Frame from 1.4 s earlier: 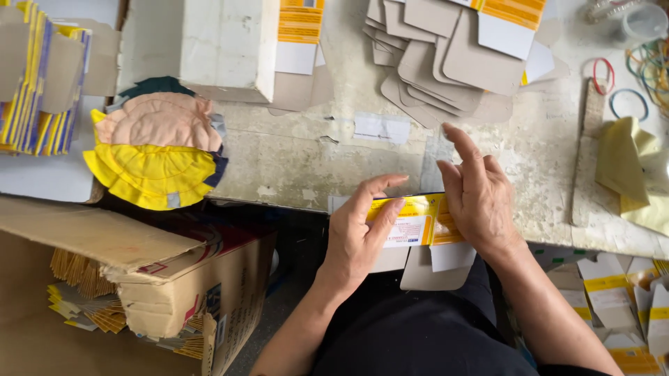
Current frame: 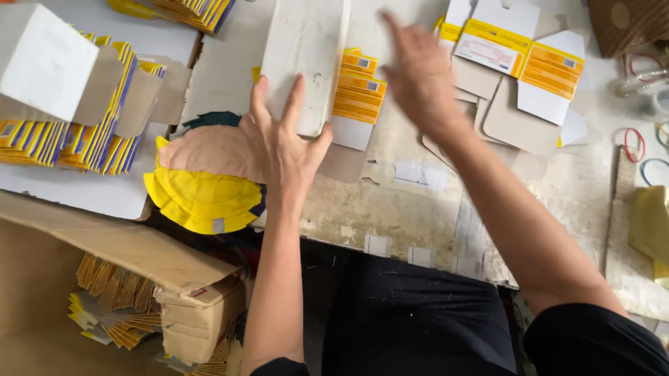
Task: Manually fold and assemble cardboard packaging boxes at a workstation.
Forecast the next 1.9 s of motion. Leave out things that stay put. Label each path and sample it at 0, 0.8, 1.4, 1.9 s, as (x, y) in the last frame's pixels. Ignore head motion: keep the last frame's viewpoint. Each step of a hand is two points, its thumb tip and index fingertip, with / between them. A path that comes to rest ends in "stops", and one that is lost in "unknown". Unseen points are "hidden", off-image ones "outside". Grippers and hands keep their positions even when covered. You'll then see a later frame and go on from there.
flat yellow and white carton: (521, 63) (491, 220) (494, 246) (476, 248)
left hand: (326, 127)/(304, 79) (498, 218)/(495, 183) (483, 232)/(470, 172) (452, 236)/(457, 202)
right hand: (384, 71)/(388, 13) (528, 282)/(598, 181) (538, 251)/(645, 198) outside

